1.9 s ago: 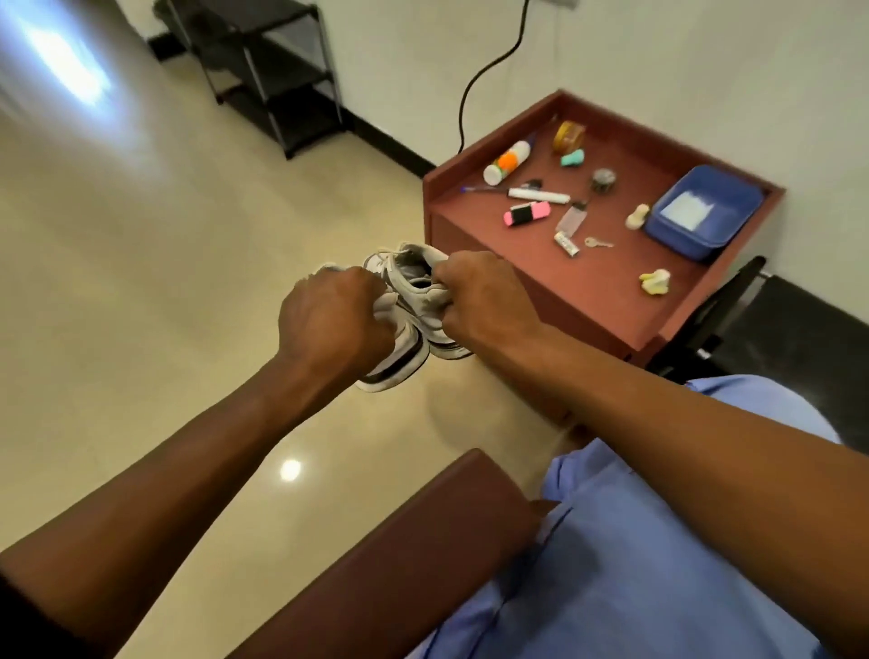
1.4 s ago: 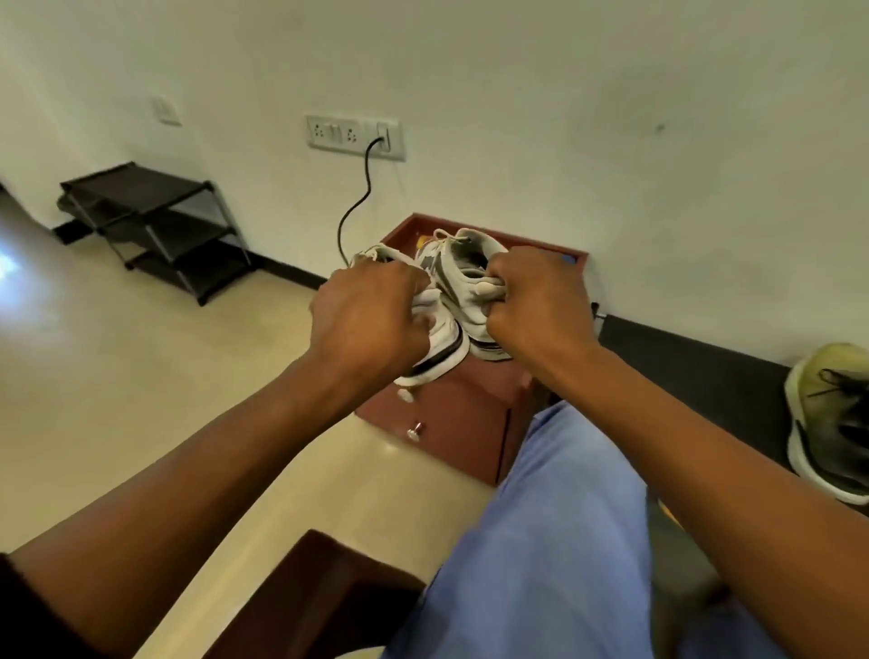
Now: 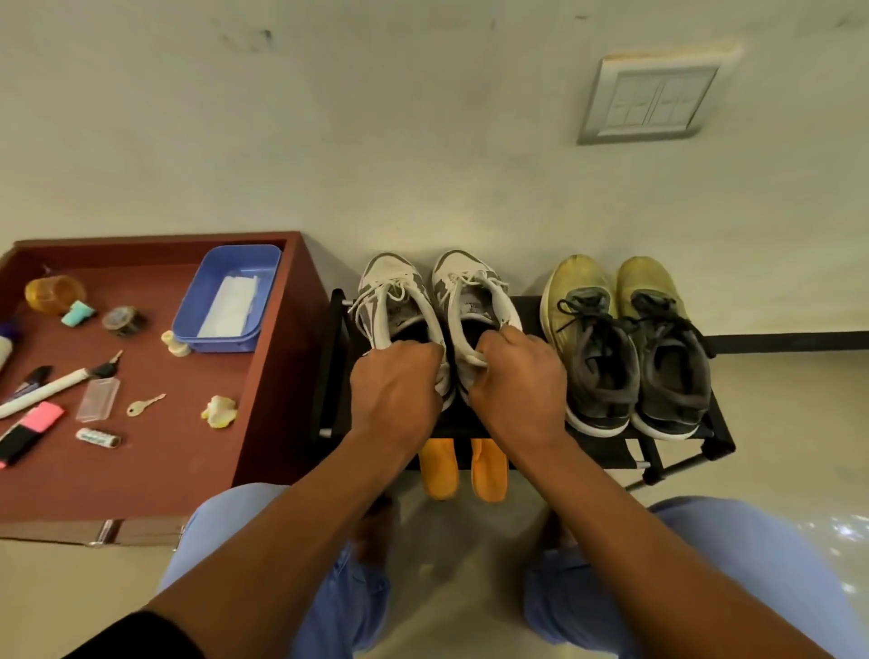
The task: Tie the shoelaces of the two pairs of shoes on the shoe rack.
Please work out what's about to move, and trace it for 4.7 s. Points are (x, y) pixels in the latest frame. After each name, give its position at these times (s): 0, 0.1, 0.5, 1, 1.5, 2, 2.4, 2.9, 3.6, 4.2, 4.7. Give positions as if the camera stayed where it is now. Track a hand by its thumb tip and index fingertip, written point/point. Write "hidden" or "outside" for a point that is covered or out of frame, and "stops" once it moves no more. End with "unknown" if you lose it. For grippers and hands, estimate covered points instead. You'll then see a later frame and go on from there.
white and grey sneaker: (474, 322) (475, 324) (468, 334) (469, 343) stops
white shoelace: (470, 283) (471, 285) (466, 302) stops
left hand: (426, 373)/(431, 375) (423, 384)/(430, 386) (405, 391)/(407, 396) (448, 320)/(433, 314) (435, 288)/(447, 280) (453, 301)/(459, 294) (447, 294)/(449, 294) (449, 286)/(455, 283) (444, 293)/(449, 292) (445, 304)/(452, 299) (447, 303)/(453, 298)
right hand: (485, 374)/(489, 371) (488, 382)/(490, 378) (463, 394)/(465, 394) (465, 334)/(481, 334) (493, 289)/(488, 284) (487, 307)/(471, 299) (488, 303)/(479, 299) (484, 293)/(479, 284) (485, 300)/(475, 298) (491, 304)/(481, 299) (479, 303)/(476, 300)

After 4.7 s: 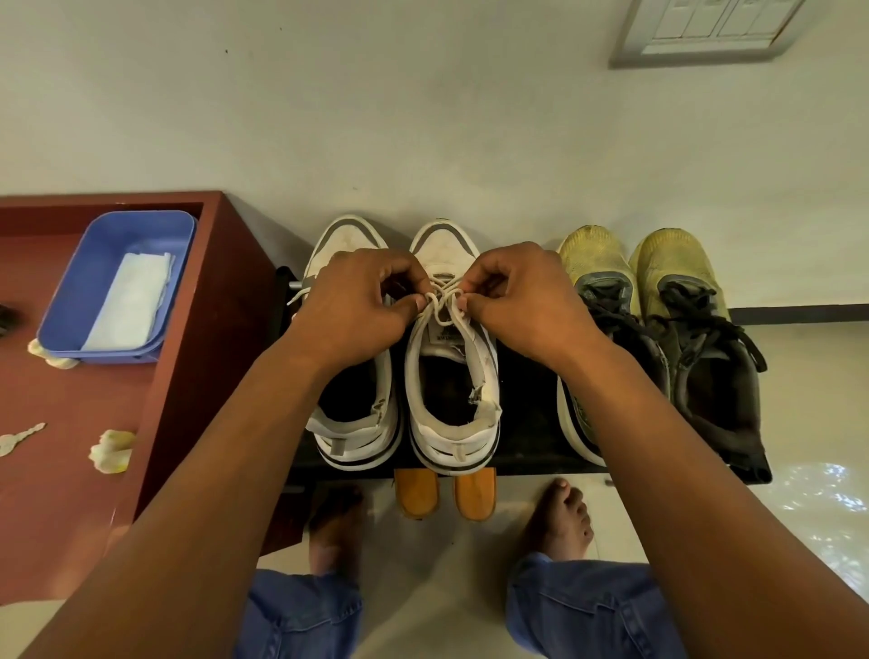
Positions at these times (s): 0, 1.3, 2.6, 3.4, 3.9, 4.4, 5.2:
left hand: (421, 300)/(428, 295) (424, 294)/(423, 293) (418, 310)/(423, 310) (395, 304)/(397, 309) (429, 315)/(427, 311) (406, 305)/(396, 307) (436, 315)/(432, 306)
right hand: (464, 300)/(460, 296) (462, 297)/(469, 298) (469, 319)/(462, 315) (504, 326)/(503, 322) (475, 320)/(469, 316) (485, 321)/(488, 323) (437, 365)/(438, 330)

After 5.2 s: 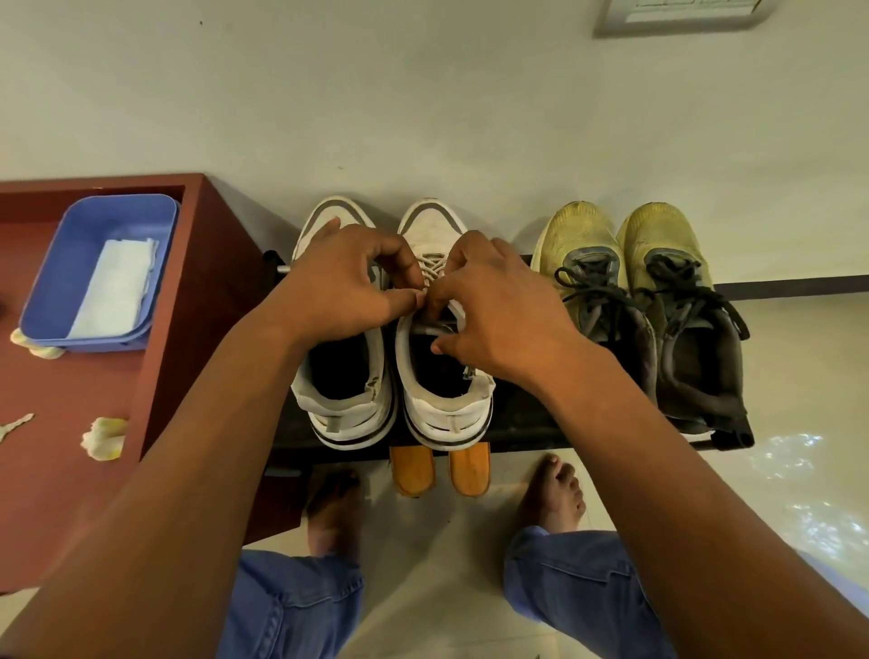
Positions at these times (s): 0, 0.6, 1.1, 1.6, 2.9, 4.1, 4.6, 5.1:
left hand: (426, 291)/(422, 283) (432, 300)/(424, 284) (417, 299)/(427, 285) (435, 312)/(418, 293) (428, 288)/(425, 275) (433, 289)/(419, 290) (392, 294)/(409, 287) (397, 268)/(413, 271)
right hand: (429, 342)/(428, 308) (458, 321)/(452, 306) (445, 301)/(437, 291) (436, 298)/(449, 283) (463, 296)/(464, 290) (466, 292)/(466, 288) (481, 291)/(479, 293) (478, 284)/(463, 282)

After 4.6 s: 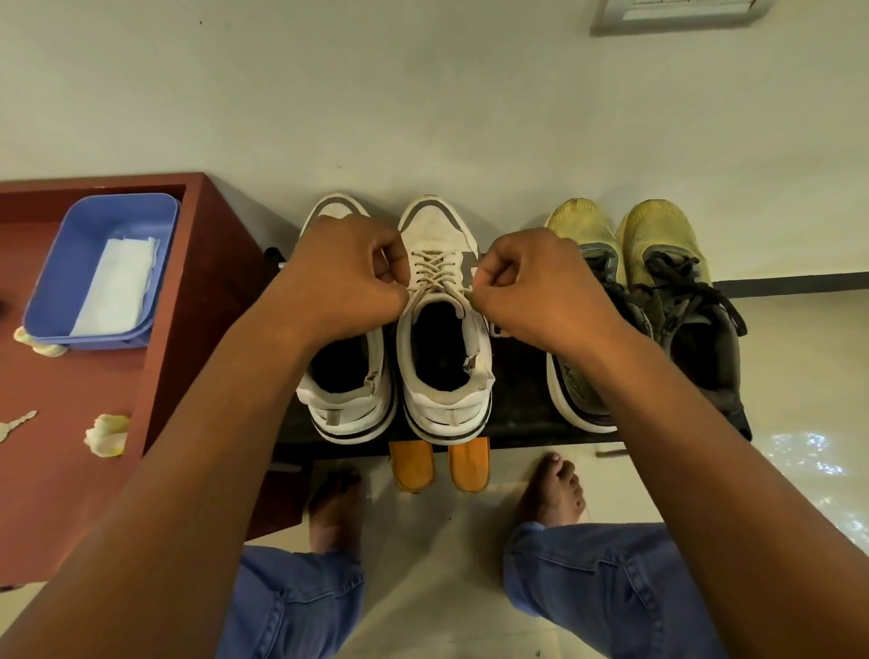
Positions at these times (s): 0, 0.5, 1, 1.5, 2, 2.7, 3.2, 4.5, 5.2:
white shoelace: (436, 283) (440, 279) (433, 265) (425, 251) (436, 255) (429, 251) (427, 254) (442, 262) (434, 263)
left hand: (392, 291)/(409, 284) (397, 265)/(413, 269) (425, 254)/(412, 229) (400, 210)/(433, 183) (410, 230)/(437, 212) (431, 239)/(429, 230) (421, 242)/(423, 232) (413, 252)/(412, 245) (409, 251)/(414, 244)
right hand: (481, 288)/(479, 290) (478, 281)/(463, 279) (448, 250)/(442, 228) (421, 245)/(410, 238) (443, 225)/(459, 209) (430, 258)/(433, 240) (443, 252)/(436, 232) (532, 220)/(539, 200) (479, 258)/(457, 251)

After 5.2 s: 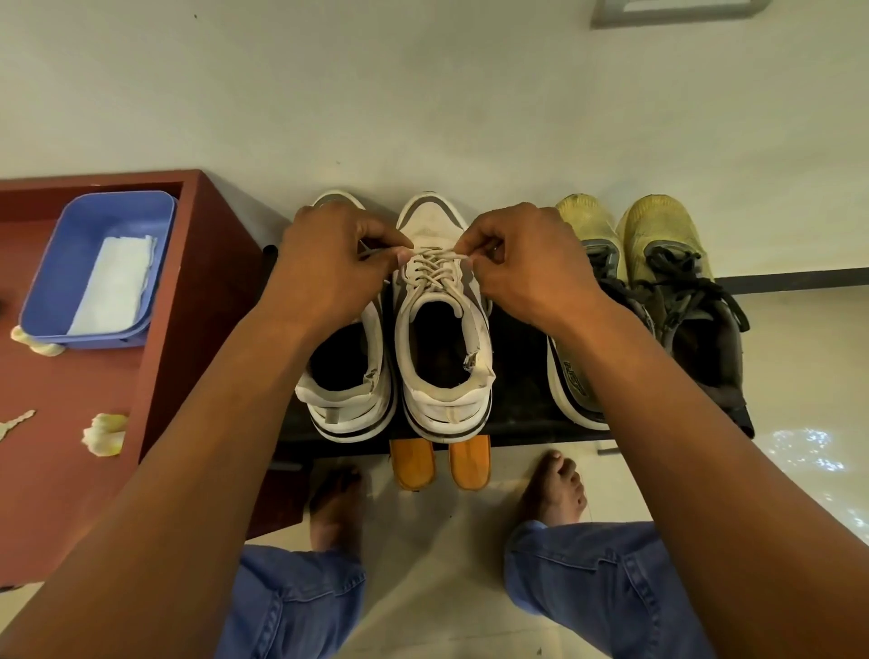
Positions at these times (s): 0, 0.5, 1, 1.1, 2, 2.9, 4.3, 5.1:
white shoelace: (433, 260) (436, 282) (436, 281) (435, 280) (436, 281) (438, 278) (438, 267) (437, 268)
left hand: (408, 248)/(413, 241) (384, 276)/(387, 282) (414, 278)/(414, 274) (418, 276)/(419, 273) (405, 269)/(398, 274) (414, 253)/(395, 290) (419, 263)/(416, 231) (432, 262)/(415, 223)
right hand: (478, 254)/(456, 248) (523, 274)/(519, 278) (473, 281)/(463, 274) (469, 284)/(460, 280) (478, 276)/(479, 281) (468, 264)/(491, 291) (446, 263)/(442, 237) (441, 266)/(443, 228)

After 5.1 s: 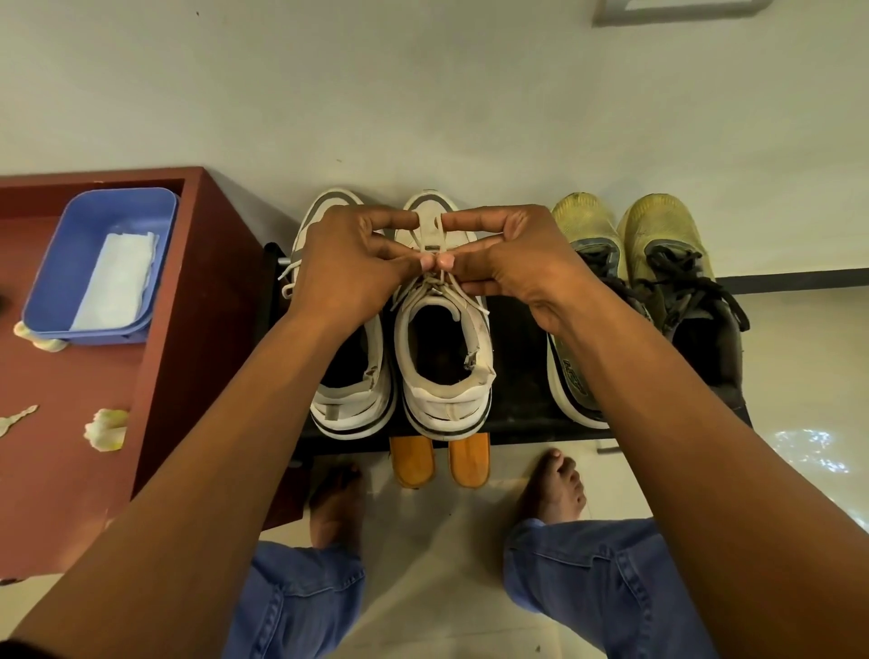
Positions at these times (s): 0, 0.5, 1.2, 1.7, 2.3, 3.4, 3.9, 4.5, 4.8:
left hand: (431, 260)/(415, 222) (426, 270)/(418, 219) (411, 270)/(421, 227) (439, 265)/(416, 196) (431, 271)/(440, 177) (428, 254)/(430, 246) (435, 268)/(429, 253) (449, 256)/(427, 264) (449, 258)/(428, 259)
right hand: (440, 264)/(442, 227) (438, 263)/(446, 218) (439, 264)/(445, 226) (442, 262)/(447, 248) (428, 268)/(439, 265) (435, 260)/(436, 254) (439, 263)/(439, 255) stops

